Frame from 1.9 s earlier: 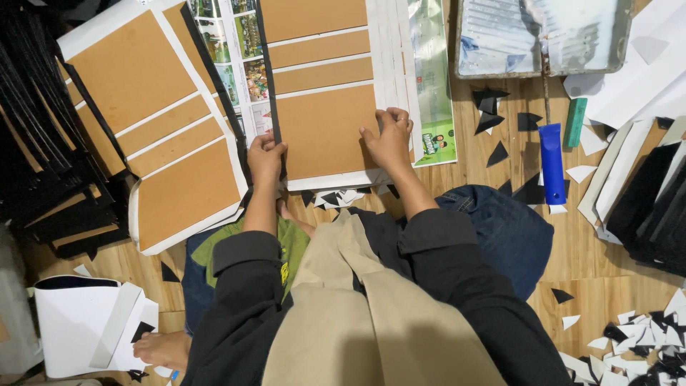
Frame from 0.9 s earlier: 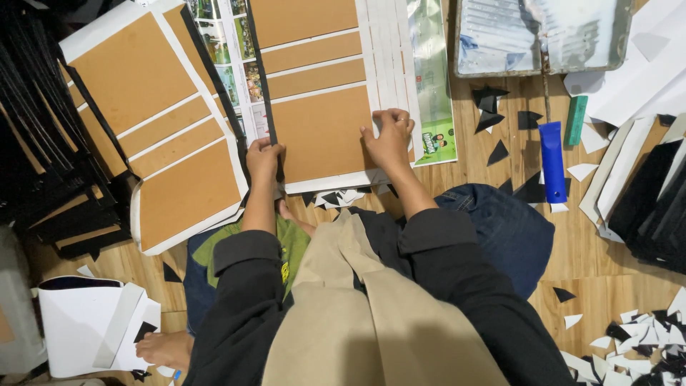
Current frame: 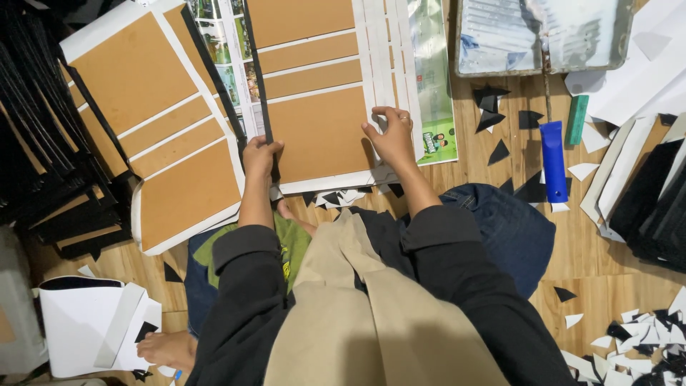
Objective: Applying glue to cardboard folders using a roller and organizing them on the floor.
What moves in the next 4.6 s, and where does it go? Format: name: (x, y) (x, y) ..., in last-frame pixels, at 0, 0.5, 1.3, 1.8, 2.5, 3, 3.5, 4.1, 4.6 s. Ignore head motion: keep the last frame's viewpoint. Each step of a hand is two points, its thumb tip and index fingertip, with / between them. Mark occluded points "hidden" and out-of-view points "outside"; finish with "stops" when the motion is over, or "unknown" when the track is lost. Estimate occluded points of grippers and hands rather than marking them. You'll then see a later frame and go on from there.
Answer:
brown cardboard folder with white and black edges: (310, 64) (312, 66) (308, 66) (303, 76) stops
brown cardboard folder with white and black edges: (166, 129) (166, 129) (166, 129) (166, 129) (161, 134) (183, 120) (170, 113) (289, 159) (304, 139)
left hand: (282, 144)/(271, 138) (286, 145)/(276, 139) (278, 143)/(264, 134) (243, 211)/(216, 187) (215, 196)/(209, 199) (157, 214)/(151, 214) (147, 193)/(130, 188) (245, 252)/(243, 220) (229, 154)/(213, 136)
right hand: (364, 127)/(374, 114) (368, 122)/(379, 112) (371, 119)/(380, 111) (373, 122)/(380, 114) (348, 169)/(349, 160) (333, 201)/(336, 191) (334, 192)/(336, 186) (361, 174)/(356, 156) (360, 179)/(362, 139)

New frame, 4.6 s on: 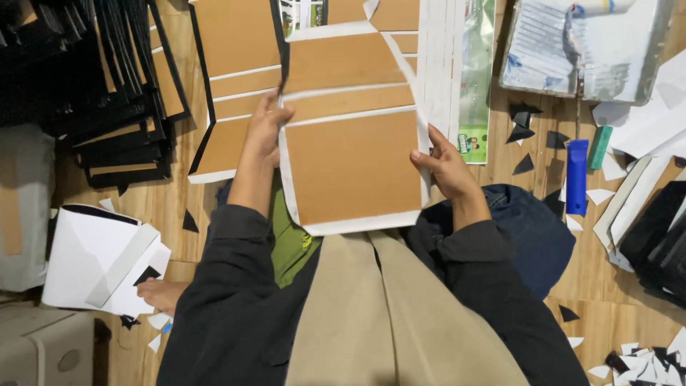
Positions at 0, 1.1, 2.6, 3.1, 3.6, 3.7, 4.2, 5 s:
brown cardboard folder with white and black edges: (349, 123) (365, 97) (364, 97) (369, 71) (362, 68) (362, 65) (361, 64) (361, 73)
left hand: (292, 110)/(280, 92) (320, 86)/(312, 84) (332, 99)/(312, 86) (329, 117)/(313, 101) (320, 118)/(310, 106) (320, 117)/(309, 104) (338, 125)/(326, 94) (323, 119)/(312, 114)
right hand: (410, 151)/(417, 118) (412, 142)/(421, 134) (412, 149)/(420, 140) (410, 138)/(425, 111) (405, 141)/(418, 112) (405, 142)/(418, 116) (415, 145)/(421, 120) (408, 147)/(418, 123)

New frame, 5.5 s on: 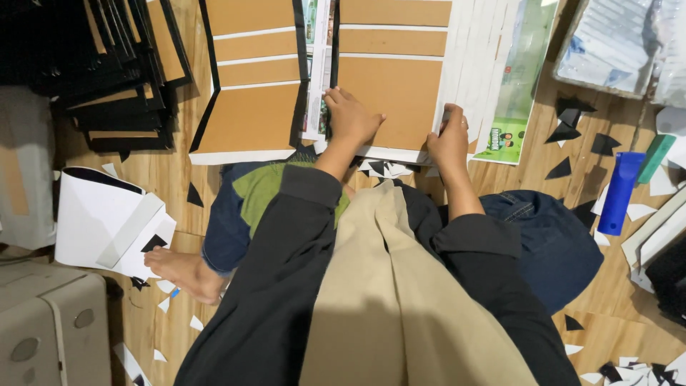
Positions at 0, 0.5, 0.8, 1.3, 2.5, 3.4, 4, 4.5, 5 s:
glue roller with blue handle: (633, 144) (633, 144) (633, 144) (633, 144) (633, 144) outside (661, 106) outside (589, 238)
left hand: (379, 113)/(341, 90) (383, 112)/(348, 76) (402, 132)/(377, 89) (409, 127)/(391, 79) (410, 136)/(393, 78) stops
right hand: (433, 136)/(447, 108) (435, 134)/(447, 106) (432, 135)/(445, 108) (437, 126)/(444, 105) (498, 109)/(504, 104) outside (647, 128)/(653, 133) outside (685, 293)/(680, 295)

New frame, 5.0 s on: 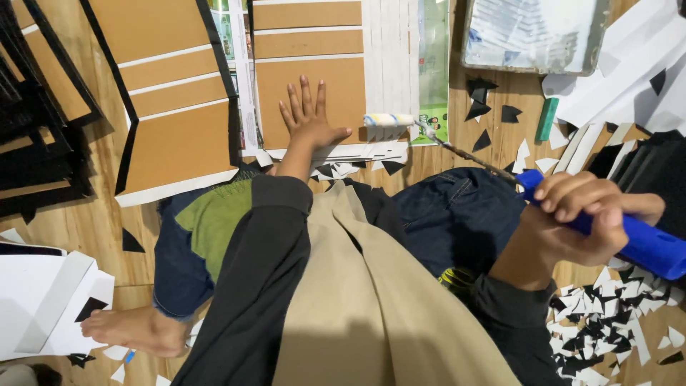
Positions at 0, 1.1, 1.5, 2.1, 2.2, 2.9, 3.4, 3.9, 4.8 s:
glue roller with blue handle: (525, 184) (493, 203) (489, 193) (472, 165) (473, 129) (439, 13) outside outside hidden
right hand: (604, 210)/(601, 213) (532, 237)/(537, 241) (520, 227)/(526, 230) (495, 202)/(497, 206) (482, 163)/(488, 171) (434, 55)/(435, 57) outside outside unknown

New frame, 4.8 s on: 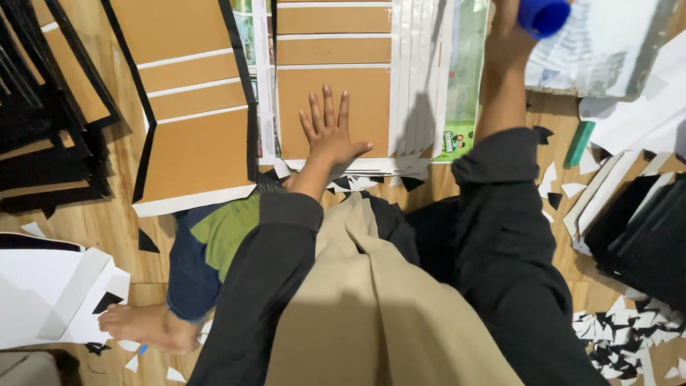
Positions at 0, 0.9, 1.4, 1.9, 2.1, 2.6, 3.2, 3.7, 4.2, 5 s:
glue roller with blue handle: hidden (511, 98) (523, 210) (512, 227) (506, 247) (509, 260) (508, 271) (501, 276) (516, 280) (486, 111)
left hand: (372, 146)/(345, 93) (374, 148)/(346, 93) (377, 148)/(348, 95) (376, 148)/(347, 94) (377, 147)/(348, 93) (376, 145)/(348, 90) (377, 146)/(349, 91) (377, 158)/(348, 91) (365, 170)/(346, 94) (364, 172)/(345, 97)

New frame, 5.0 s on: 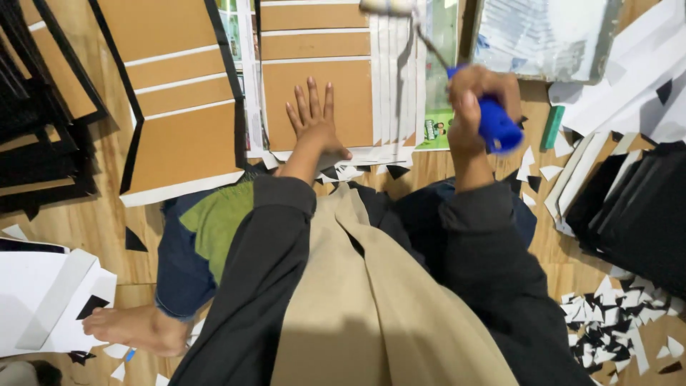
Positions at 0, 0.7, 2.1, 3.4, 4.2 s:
glue roller with blue handle: (454, 75) (455, 2) (606, 148) (522, 119) (522, 119)
left hand: (348, 159)/(327, 85) (350, 157)/(329, 86) (358, 150)/(327, 88) (361, 148)/(337, 84) (337, 154)/(336, 158)
right hand: (471, 95)/(475, 100) (461, 15)/(466, 19) outside/(679, 183) (432, 121)/(437, 123) (459, 115)/(450, 123)

